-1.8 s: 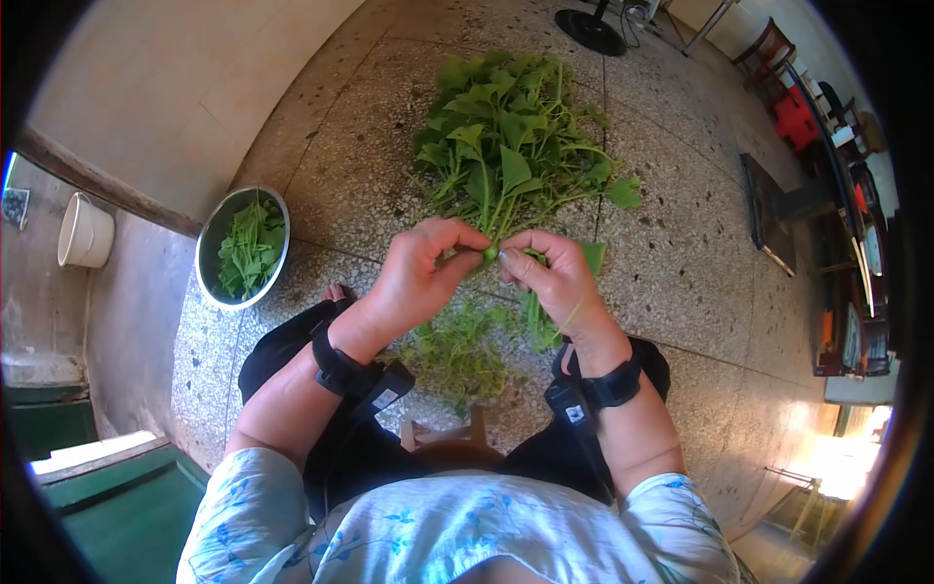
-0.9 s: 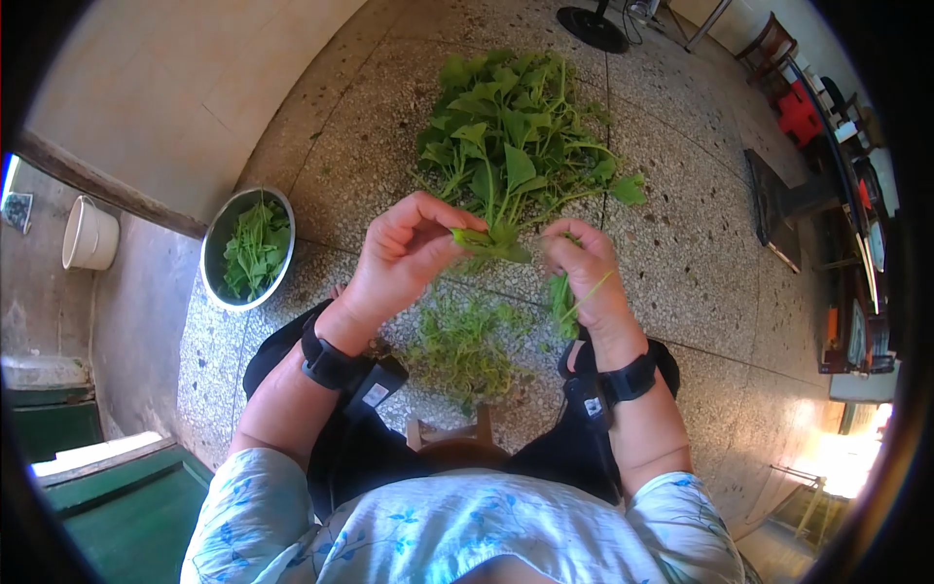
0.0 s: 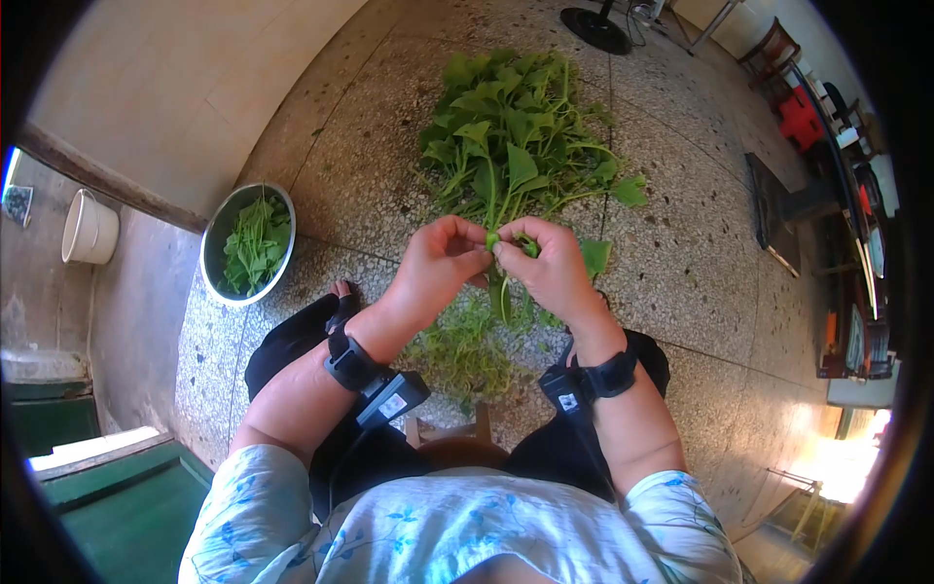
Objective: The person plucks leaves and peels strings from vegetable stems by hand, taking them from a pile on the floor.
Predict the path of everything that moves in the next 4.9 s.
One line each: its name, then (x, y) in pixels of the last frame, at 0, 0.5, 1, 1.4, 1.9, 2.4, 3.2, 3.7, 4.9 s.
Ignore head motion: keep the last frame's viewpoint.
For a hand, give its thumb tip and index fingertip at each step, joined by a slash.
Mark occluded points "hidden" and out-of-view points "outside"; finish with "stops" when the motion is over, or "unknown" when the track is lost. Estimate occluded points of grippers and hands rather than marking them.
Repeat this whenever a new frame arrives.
small leafy vine shoot: (495, 260) (484, 242) (497, 246) (496, 263) (492, 256) (494, 268) (490, 264) (485, 268) (428, 240)
bunch of green stem pieces: (531, 251) (525, 261) (524, 265) (544, 306) (543, 304) (527, 262) (551, 317) (537, 321) (513, 317)
left hand: (489, 253)/(486, 239) (477, 238)/(469, 223) (487, 256)/(486, 239) (490, 258)/(502, 231) (483, 246)/(490, 226) (489, 264)/(494, 254) (481, 253)/(489, 236) (480, 262)/(490, 247) (416, 239)/(410, 222)
right hand: (500, 247)/(500, 239) (497, 261)/(499, 251) (502, 269)/(509, 264) (514, 273)/(512, 274) (503, 251)/(503, 244) (499, 271)/(504, 264) (507, 285)/(503, 283) (494, 267)/(491, 265) (492, 264)/(493, 267)

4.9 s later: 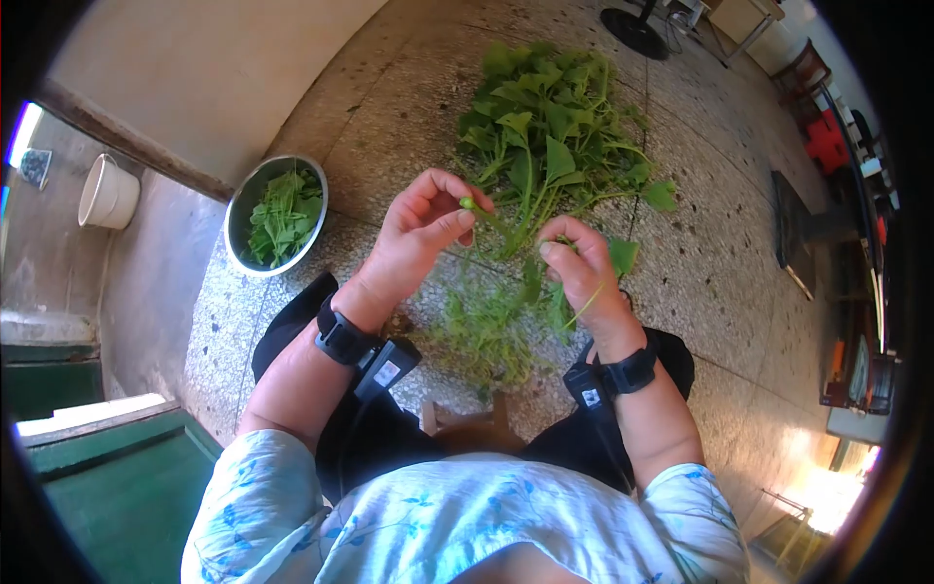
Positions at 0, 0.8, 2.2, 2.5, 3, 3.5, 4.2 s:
small leafy vine shoot: (486, 219) (524, 252) (513, 230) (504, 227) (484, 205) (517, 226) (501, 217)
bunch of green stem pieces: (559, 304) (567, 313) (554, 322) (554, 325) (546, 294) (549, 254) (553, 305)
left hand: (475, 216)/(470, 200) (508, 257)/(510, 249) (488, 201)/(492, 199) (472, 189)/(479, 193) (434, 173)/(443, 169) (495, 205)/(500, 202) (456, 185)/(461, 188)
right hand: (543, 249)/(543, 253) (536, 258)/(531, 255) (531, 257)/(532, 265) (534, 264)/(535, 271) (526, 301)/(527, 293) (528, 240)/(532, 235) (533, 247)/(535, 250)

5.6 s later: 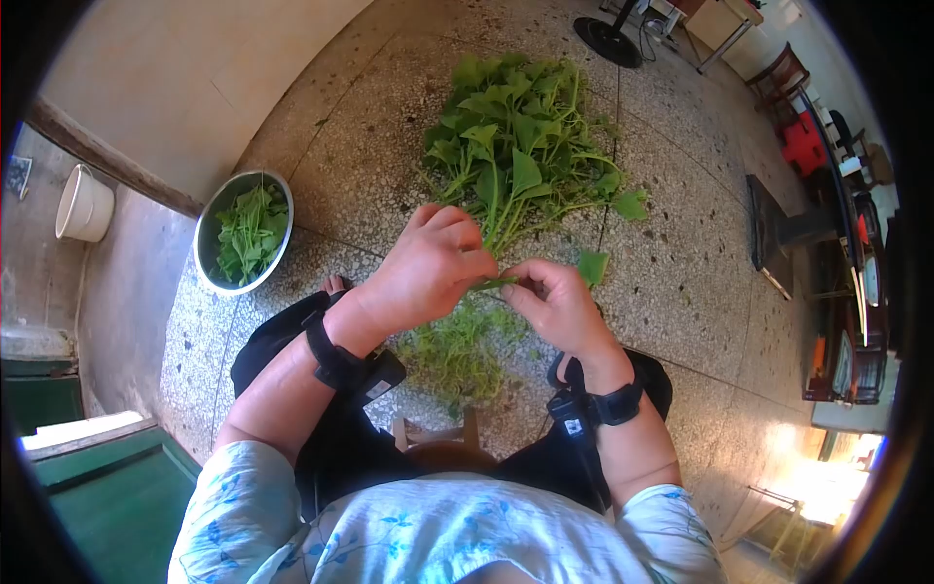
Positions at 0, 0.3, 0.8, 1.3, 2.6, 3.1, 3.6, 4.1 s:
small leafy vine shoot: (493, 282) (496, 267) (504, 268) (492, 241) (494, 270) (481, 252) (485, 240) (501, 233)
left hand: (474, 278)/(485, 274) (482, 269)/(491, 257) (498, 276)/(504, 259) (451, 222)/(462, 215) (479, 270)/(486, 260) (462, 241)/(458, 226) (443, 216)/(443, 207) (473, 223)/(465, 214)
right hand: (506, 291)/(505, 288) (509, 283)/(511, 281) (511, 277)/(514, 283) (536, 265)/(537, 274) (505, 273)/(507, 273) (530, 270)/(531, 273) (534, 271)/(529, 253) (523, 252)/(516, 250)

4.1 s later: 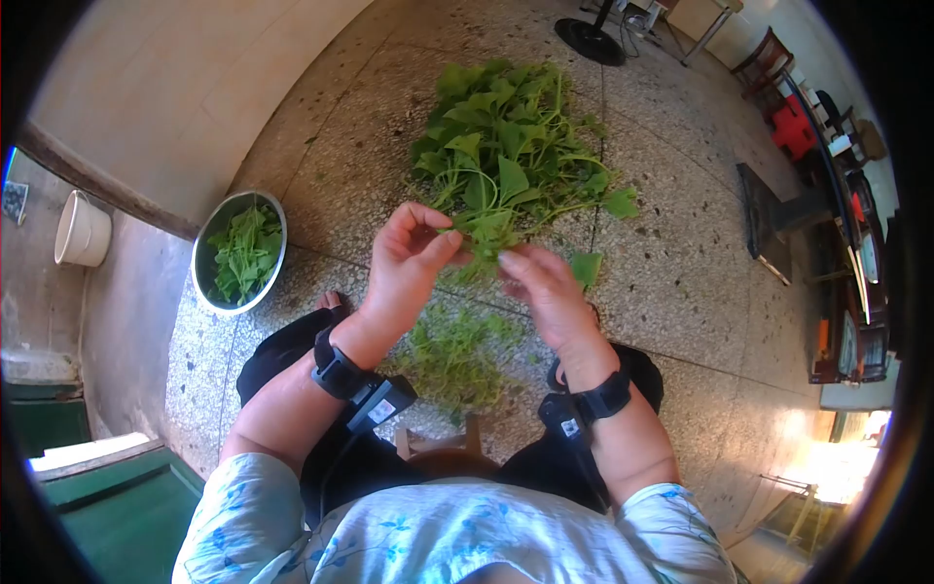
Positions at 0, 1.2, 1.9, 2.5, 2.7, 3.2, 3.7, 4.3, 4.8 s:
small leafy vine shoot: (483, 241) (479, 277) (481, 281) (480, 256) (465, 235) (484, 234) (486, 238) (485, 245) (481, 234)
left hand: (454, 234)/(446, 225) (454, 282)/(463, 273) (453, 294)/(465, 284) (461, 270)/(465, 261) (452, 258)/(462, 255) (470, 256)/(473, 255) (479, 265)/(479, 263) (477, 285)/(471, 281) (462, 262)/(466, 265)
right hand: (506, 258)/(500, 257) (502, 283)/(499, 272) (496, 299)/(496, 301) (509, 290)/(508, 291) (507, 311)/(503, 310) (485, 269)/(483, 268) (489, 277)/(489, 285) (491, 279)/(493, 284) (555, 245)/(554, 249)

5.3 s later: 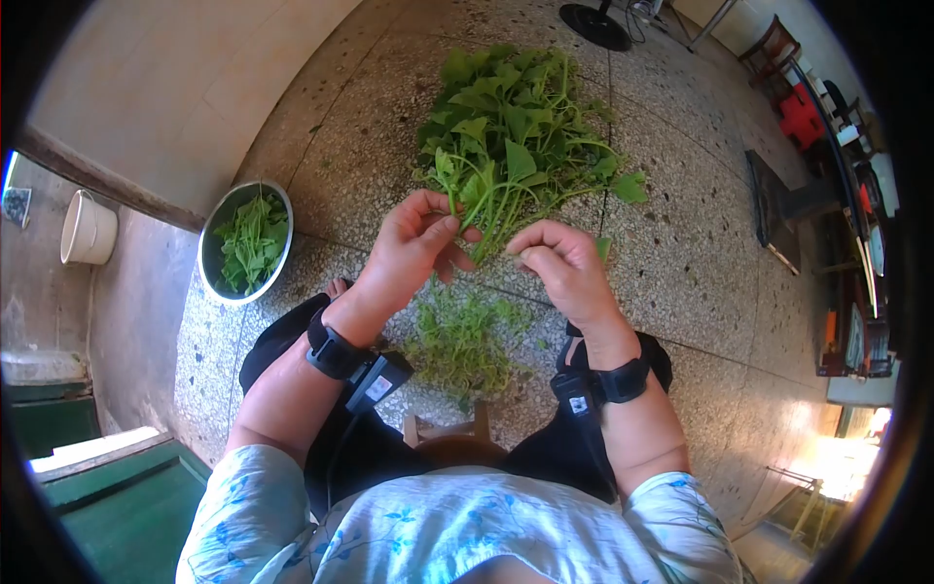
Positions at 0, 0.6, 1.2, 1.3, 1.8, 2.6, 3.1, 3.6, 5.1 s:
small leafy vine shoot: (454, 190) (467, 198) (487, 217) (489, 218) (453, 200) (452, 207) (484, 223) (498, 291) (229, 210)
left hand: (456, 216)/(460, 217) (463, 229)/(462, 227) (473, 257)/(467, 244) (474, 261)/(469, 246) (446, 234)/(444, 230) (440, 241)/(442, 234) (471, 253)/(464, 245) (490, 278)/(499, 268) (231, 207)/(216, 202)
right hand: (525, 252)/(515, 251) (497, 238)/(501, 227) (491, 244)/(503, 229) (494, 242)/(503, 230) (577, 214)/(572, 205) (521, 247)/(502, 258) (537, 266)/(522, 275) (517, 276)/(510, 297) (479, 356)/(477, 351)

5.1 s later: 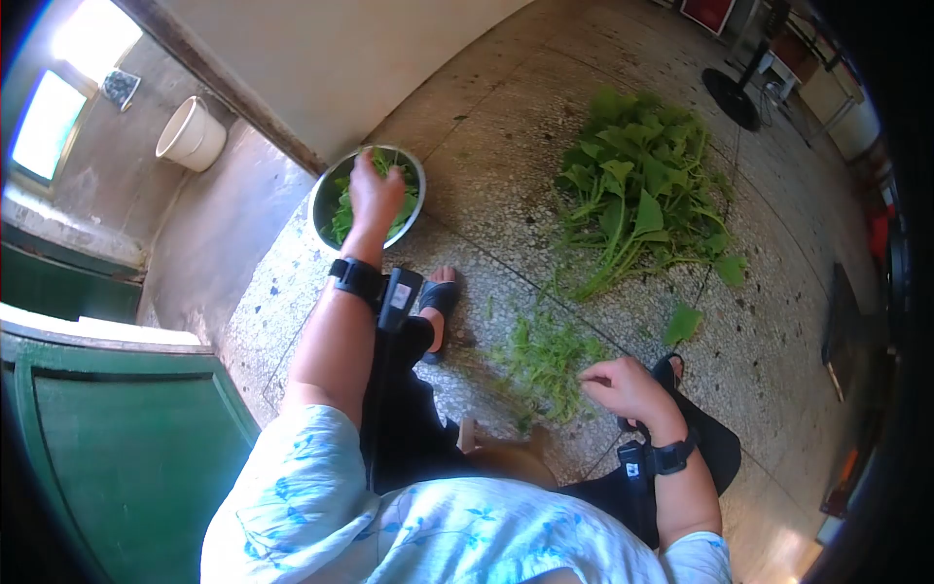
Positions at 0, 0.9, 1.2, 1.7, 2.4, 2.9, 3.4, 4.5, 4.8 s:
long branching leafy vine: hidden (634, 229) (634, 229) (668, 217) (714, 239) (696, 245) (630, 220) (606, 209) (612, 180)
stalk with large leaf: hidden hidden hidden hidden (768, 226) (770, 210) (756, 289) (737, 265) (690, 232)
left hand: (387, 163)/(370, 152) (627, 198)/(620, 193) (605, 251)/(592, 242) (669, 258)/(658, 255) (653, 327)/(667, 293) (648, 349)/(639, 352) (645, 283)/(645, 298) (624, 270)/(624, 278) (647, 268)/(651, 261)
right hand: (588, 383)/(583, 378) (796, 361)/(793, 345) (801, 359)/(793, 352) (773, 342)/(768, 336) (705, 294)/(697, 273) (709, 289)/(694, 253) (733, 281)/(717, 284) (710, 286)/(702, 294) (649, 288)/(647, 287)

